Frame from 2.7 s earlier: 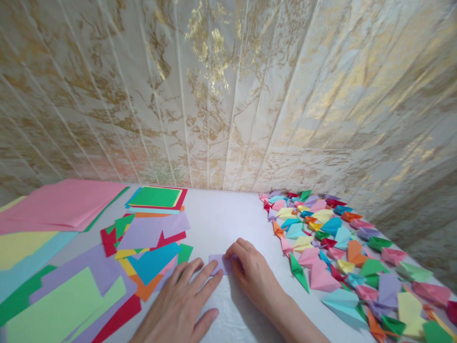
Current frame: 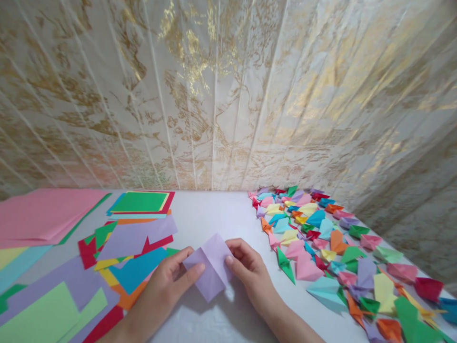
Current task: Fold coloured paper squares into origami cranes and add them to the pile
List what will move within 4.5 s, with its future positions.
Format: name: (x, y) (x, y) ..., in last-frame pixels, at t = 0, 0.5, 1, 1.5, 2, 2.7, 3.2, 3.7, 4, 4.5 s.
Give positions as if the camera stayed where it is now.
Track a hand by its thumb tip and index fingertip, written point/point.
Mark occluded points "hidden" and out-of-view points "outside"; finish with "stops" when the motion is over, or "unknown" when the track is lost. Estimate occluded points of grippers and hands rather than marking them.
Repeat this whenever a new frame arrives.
small lavender origami paper: (210, 267) (209, 267) (202, 266) (200, 287) (209, 282) (214, 256) (216, 260) (211, 271) (210, 282) (206, 281)
left hand: (208, 264)/(211, 260) (205, 259)/(214, 251) (203, 254)/(210, 252) (210, 262)/(209, 271) (208, 269)/(207, 274) (210, 269)/(207, 282) (206, 267)/(205, 281) (207, 270)/(212, 280) (211, 268)/(211, 282) (213, 279)/(212, 289)
right hand: (227, 257)/(223, 253) (222, 271)/(214, 256) (217, 267)/(210, 259) (211, 280)/(206, 287) (215, 267)/(214, 272) (224, 263)/(227, 270) (221, 268)/(214, 258) (215, 269)/(213, 273) (211, 271)/(212, 268) (209, 271)/(211, 275)

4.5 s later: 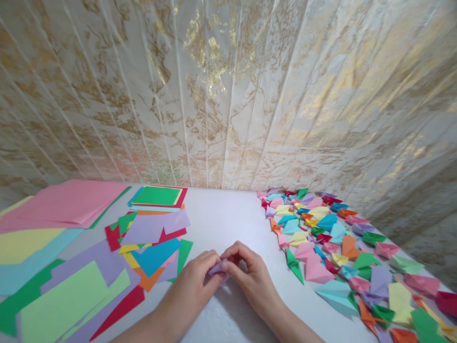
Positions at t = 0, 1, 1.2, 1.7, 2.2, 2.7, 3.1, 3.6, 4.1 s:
small lavender origami paper: (218, 271) (224, 275) (225, 276) (227, 271) (227, 269) (225, 270) (224, 274) stops
left hand: (224, 269)/(223, 279) (221, 255)/(211, 280) (213, 253)/(210, 274) (206, 296)/(228, 280) (188, 294)/(225, 277) (191, 296)/(225, 281) (199, 298)/(222, 294) (206, 299)/(228, 284) (207, 300)/(226, 286)
right hand: (221, 261)/(223, 265) (227, 253)/(231, 267) (227, 256)/(228, 268) (231, 257)/(227, 259) (249, 269)/(230, 264) (230, 271)/(230, 275) (228, 270)/(229, 271) (228, 268)/(228, 269) (230, 267)/(228, 267)

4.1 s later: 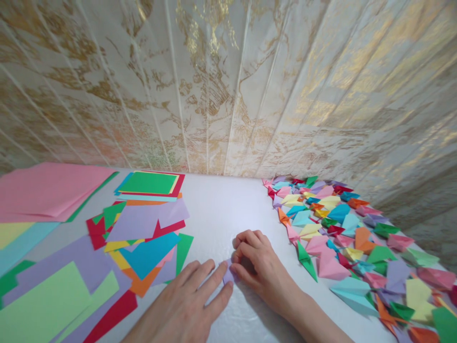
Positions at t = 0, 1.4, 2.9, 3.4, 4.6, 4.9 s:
small lavender origami paper: (228, 272) (230, 262) (223, 266) (222, 266) (223, 265) (225, 262)
left hand: (211, 305)/(232, 286) (216, 308)/(233, 265) (221, 272)/(226, 283) (220, 267)/(225, 279) (217, 263)/(221, 274) (218, 262)/(219, 273)
right hand: (236, 264)/(235, 266) (242, 269)/(236, 258) (230, 278)/(224, 278) (226, 273)/(224, 276) (226, 273)/(224, 275) (230, 269)/(228, 269)

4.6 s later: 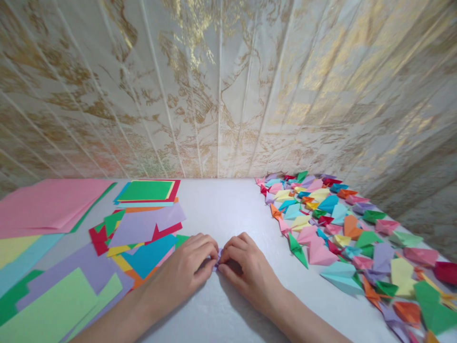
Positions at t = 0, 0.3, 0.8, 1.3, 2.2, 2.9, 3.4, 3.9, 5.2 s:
small lavender origami paper: (218, 260) (220, 257) (222, 259) (224, 259) (220, 260) (224, 265) (230, 252) (233, 255) (231, 257)
left hand: (212, 259)/(216, 268) (214, 258)/(214, 267) (214, 255)/(216, 260) (213, 256)/(215, 260) (210, 256)/(221, 257) (209, 260)/(214, 265) (211, 253)/(228, 253) (212, 271)/(236, 271) (218, 270)/(237, 274)
right hand: (222, 267)/(220, 269) (225, 264)/(223, 263) (231, 263)/(225, 262) (233, 261)/(226, 264) (239, 264)/(230, 282) (228, 290)/(228, 257) (239, 252)/(235, 259) (241, 260)/(235, 261) (239, 254)/(238, 252)

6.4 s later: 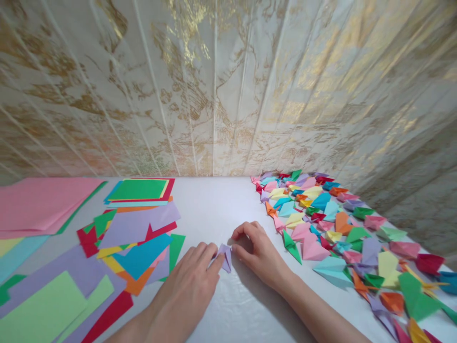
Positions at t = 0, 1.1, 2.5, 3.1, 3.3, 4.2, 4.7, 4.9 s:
left hand: (210, 272)/(226, 260) (221, 261)/(223, 267) (218, 253)/(224, 257) (216, 254)/(222, 256) (217, 253)/(223, 256) (221, 250)/(222, 256) (219, 254)/(215, 261) (216, 253)/(211, 265)
right hand: (238, 248)/(233, 242) (235, 263)/(225, 266) (236, 258)/(229, 259) (230, 262)/(218, 270) (231, 260)/(221, 271) (228, 256)/(224, 258) (228, 246)/(231, 252) (229, 241)/(231, 251)

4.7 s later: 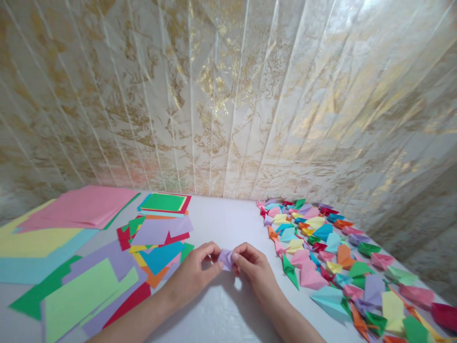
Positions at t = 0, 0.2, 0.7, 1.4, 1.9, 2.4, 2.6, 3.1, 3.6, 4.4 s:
small lavender origami paper: (226, 259) (226, 259) (222, 269) (222, 273) (227, 272) (229, 267) (228, 268) (224, 271) (225, 269) (220, 270)
left hand: (224, 259)/(220, 266) (221, 260)/(216, 269) (212, 265)/(213, 271) (215, 277)/(225, 276) (221, 266)/(225, 272) (225, 259)/(227, 264) (224, 258)/(227, 263) (226, 253)/(227, 263) (226, 255)/(226, 263) (225, 255)/(222, 266)
right hand: (231, 254)/(234, 261) (233, 249)/(233, 261) (232, 269)/(224, 256) (233, 271)/(230, 278) (240, 270)/(231, 268) (236, 260)/(231, 262) (234, 261)/(231, 264) (230, 266)/(229, 261) (229, 264)/(228, 263) (226, 264)/(227, 263)

